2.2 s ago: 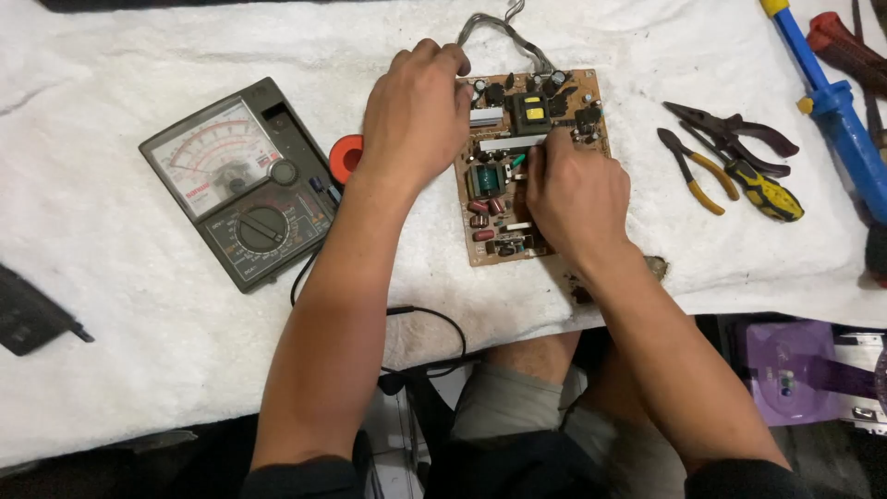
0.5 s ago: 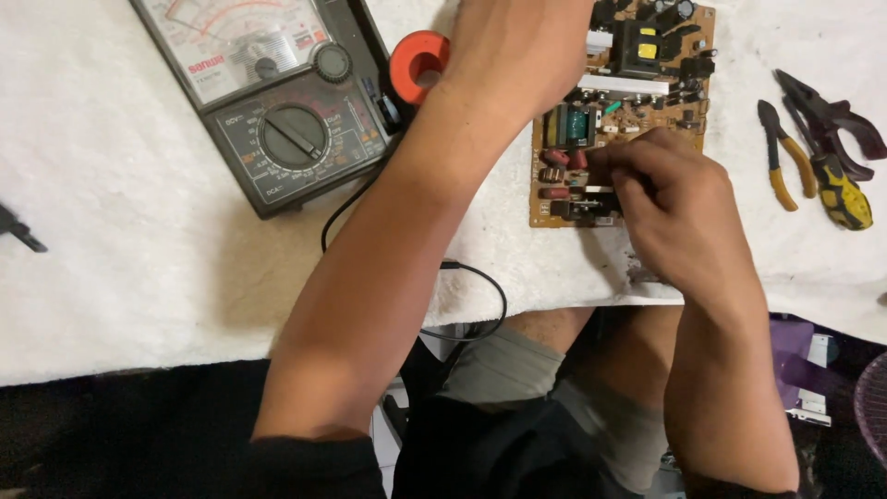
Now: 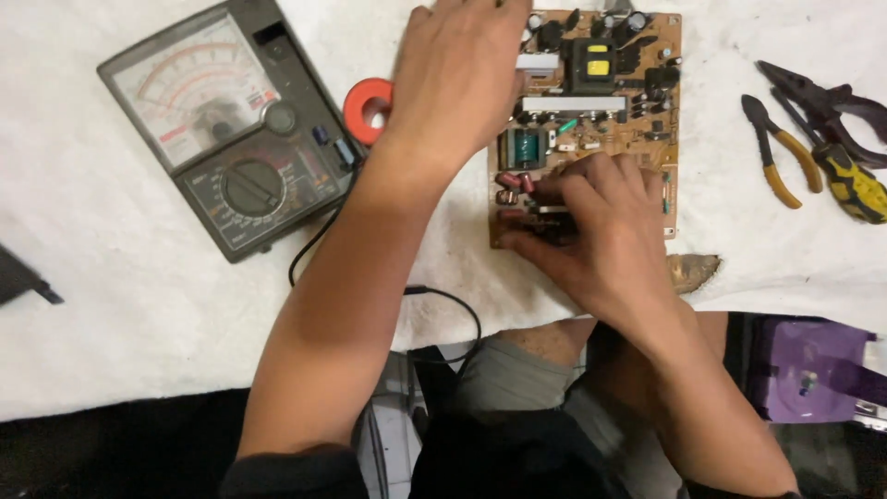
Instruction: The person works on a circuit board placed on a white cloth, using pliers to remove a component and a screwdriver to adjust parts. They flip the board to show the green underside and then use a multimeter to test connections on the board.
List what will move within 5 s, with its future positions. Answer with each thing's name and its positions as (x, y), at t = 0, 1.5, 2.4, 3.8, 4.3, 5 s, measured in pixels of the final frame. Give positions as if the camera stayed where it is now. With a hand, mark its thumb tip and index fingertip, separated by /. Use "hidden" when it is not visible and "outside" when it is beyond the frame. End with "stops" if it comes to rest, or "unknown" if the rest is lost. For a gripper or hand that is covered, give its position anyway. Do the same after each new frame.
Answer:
brown circuit board: (588, 132) (695, 114) (722, 166) (716, 45) (705, 51) (707, 50)
left hand: (508, 64)/(519, 13) outside (609, 6)/(579, 4) (694, 91)/(673, 7) (712, 56)/(687, 51) (689, 29)/(646, 78)
right hand: (505, 240)/(545, 192) (837, 164)/(785, 171) (855, 286)/(781, 258) (791, 112)/(758, 94) (776, 109)/(743, 93) (788, 128)/(769, 110)

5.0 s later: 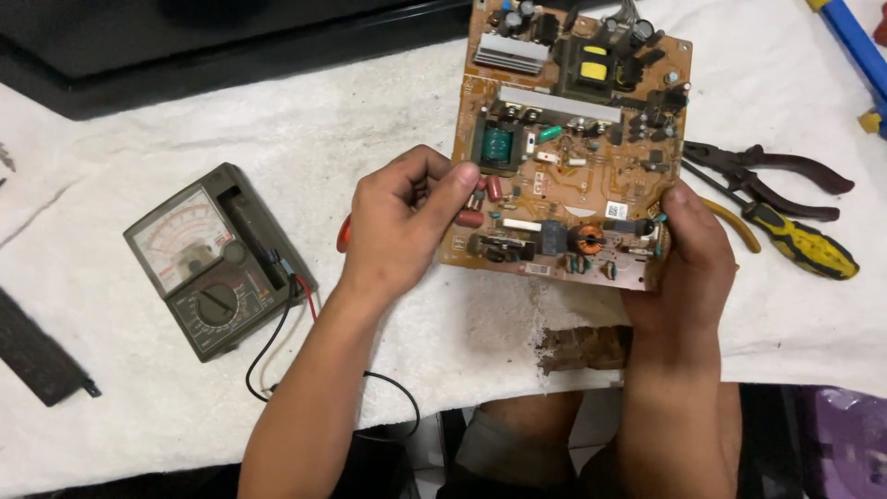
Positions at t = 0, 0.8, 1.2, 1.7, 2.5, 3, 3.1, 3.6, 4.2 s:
brown circuit board: (568, 150) (563, 176) (565, 176) (588, 178) (650, 193) (532, 237) (532, 228) (527, 225) (514, 218)
yellow and black screwdriver: (790, 236) (790, 236) (790, 236) (790, 236) (771, 230) (759, 227) (775, 221) (733, 297) (592, 283)
left hand: (469, 169)/(461, 202) (451, 151)/(442, 206) (451, 152)/(458, 194) (441, 190)/(422, 182) (503, 223)/(497, 171) (506, 221)/(511, 197) (517, 225)/(515, 191) (514, 210)/(505, 192) (506, 206)/(512, 187)
right hand: (669, 203)/(663, 184) (712, 191)/(648, 160) (703, 191)/(648, 173) (668, 229)/(660, 194) (728, 211)/(705, 189) (773, 235)/(762, 221) (792, 245)/(810, 213) (724, 335)/(750, 295) (591, 312)/(594, 273)

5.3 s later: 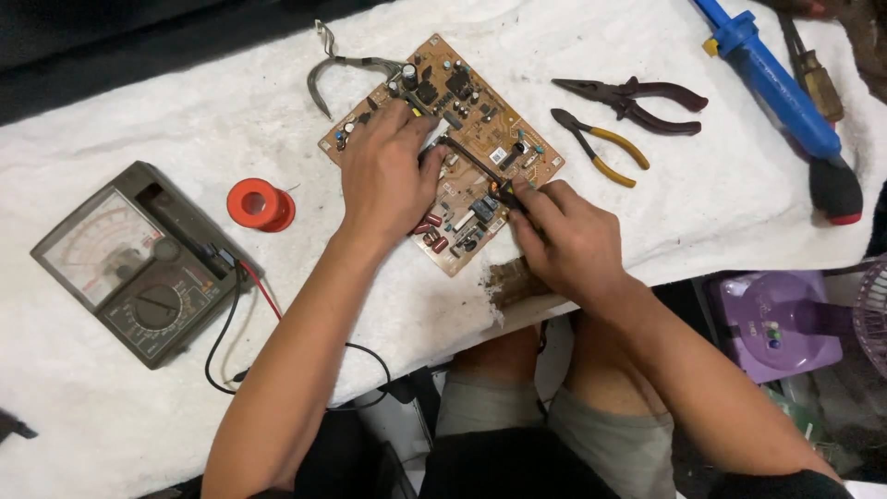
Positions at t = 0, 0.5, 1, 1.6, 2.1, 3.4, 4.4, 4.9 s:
yellow and black screwdriver: (513, 198) (526, 193) (523, 199) (511, 190) (489, 175) (495, 165) hidden hidden
left hand: (442, 149)/(437, 130) (436, 148)/(432, 132) (423, 147)/(435, 131) (423, 148)/(433, 132) (418, 150)/(430, 134) (425, 142)/(438, 120) unknown
right hand: (515, 208)/(514, 188) (528, 204)/(525, 189) (522, 205)/(529, 189) (517, 196)/(530, 181) (506, 198)/(510, 188) (494, 170)/(499, 160) (453, 136)/(462, 139) unknown

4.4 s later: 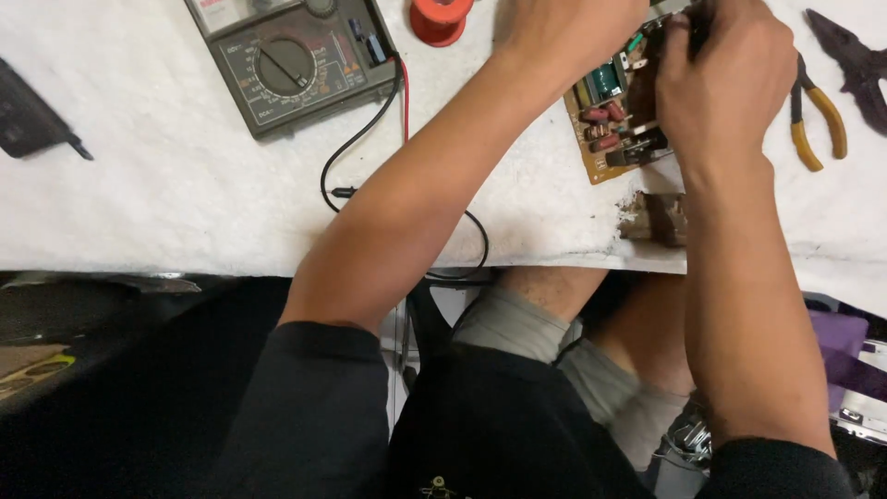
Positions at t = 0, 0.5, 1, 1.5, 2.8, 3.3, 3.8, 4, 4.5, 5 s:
brown circuit board: hidden hidden (647, 75) (656, 38) (684, 38) (675, 40) stops
yellow and black screwdriver: hidden hidden hidden outside hidden (865, 161) stops
dark-handled long-nose pliers: (856, 67) (856, 67) (856, 67) (856, 67) (860, 57) outside (719, 91) (721, 84) (706, 89) (706, 88)

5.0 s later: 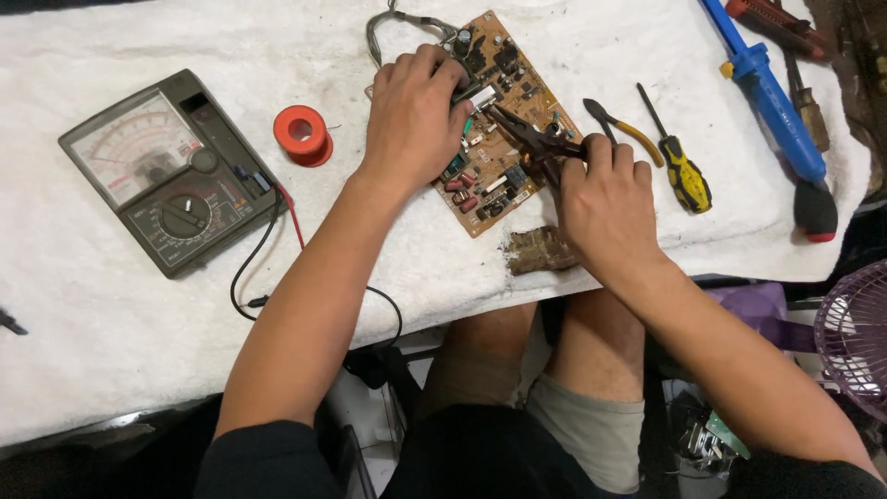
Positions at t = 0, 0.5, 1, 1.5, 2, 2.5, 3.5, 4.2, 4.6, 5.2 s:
dark-handled long-nose pliers: (541, 143) (543, 143) (568, 125) (549, 139) (536, 144) (611, 158) (700, 119) (710, 127) stops
small black transistor: hidden hidden hidden hidden (483, 101) (581, 74) (516, 79) (523, 50) (524, 53) (512, 54)
left hand: (470, 105)/(462, 80) (472, 105)/(462, 79) (471, 106)/(463, 80) (471, 104)/(463, 82) (472, 105)/(464, 83) (500, 77)/(501, 78) (515, 84)/(522, 86) (513, 70)/(516, 71) (519, 76)/(523, 78) (514, 82)/(516, 79)
right hand: (574, 181)/(581, 181) (552, 183)/(577, 173) (563, 171)/(595, 160) (551, 178)/(577, 163) (575, 185)/(574, 178) (612, 198)/(600, 191) (736, 86)/(746, 107) (561, 80)/(663, 5) (568, 76)/outside (560, 86)/(636, 11)

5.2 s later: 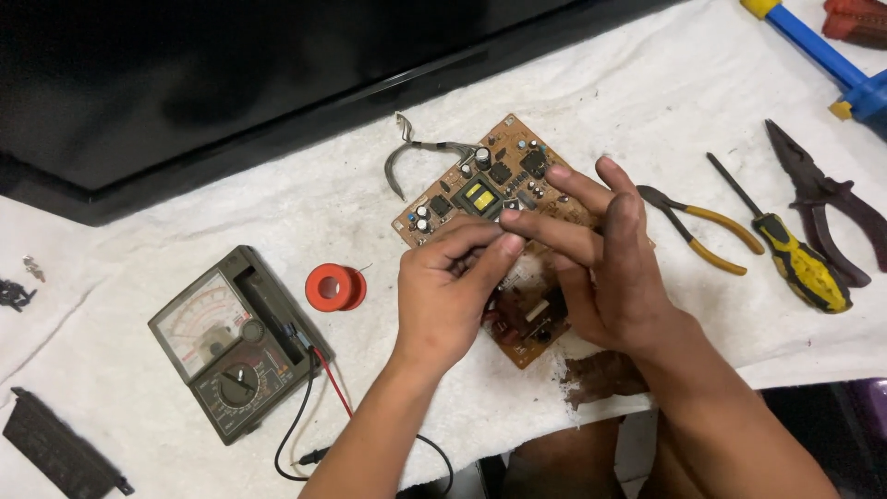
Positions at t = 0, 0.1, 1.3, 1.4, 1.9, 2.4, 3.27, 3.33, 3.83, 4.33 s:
dark-handled long-nose pliers: (820, 194) (820, 194) (820, 194) (820, 194) (820, 194) (820, 194) (820, 194) (820, 194) (820, 194) (804, 173)
small black transistor: (510, 212) (512, 213) (539, 229) (537, 228) (534, 229) (573, 240) outside outside hidden hidden
left hand: (516, 242)/(519, 236) (523, 247)/(526, 245) (540, 255)/(541, 250) (538, 256)/(536, 245) (536, 254)/(537, 249) (559, 260)/(553, 251) (553, 254)/(539, 217) (547, 250)/(535, 218) (521, 220)/(511, 215) (473, 237)/(464, 229)
right hand: (572, 239)/(626, 209) (561, 243)/(631, 205) (619, 243)/(761, 262) (627, 256)/(743, 263) (587, 256)/(725, 246) (558, 246)/(699, 184) outside outside outside (827, 202)/(826, 247)

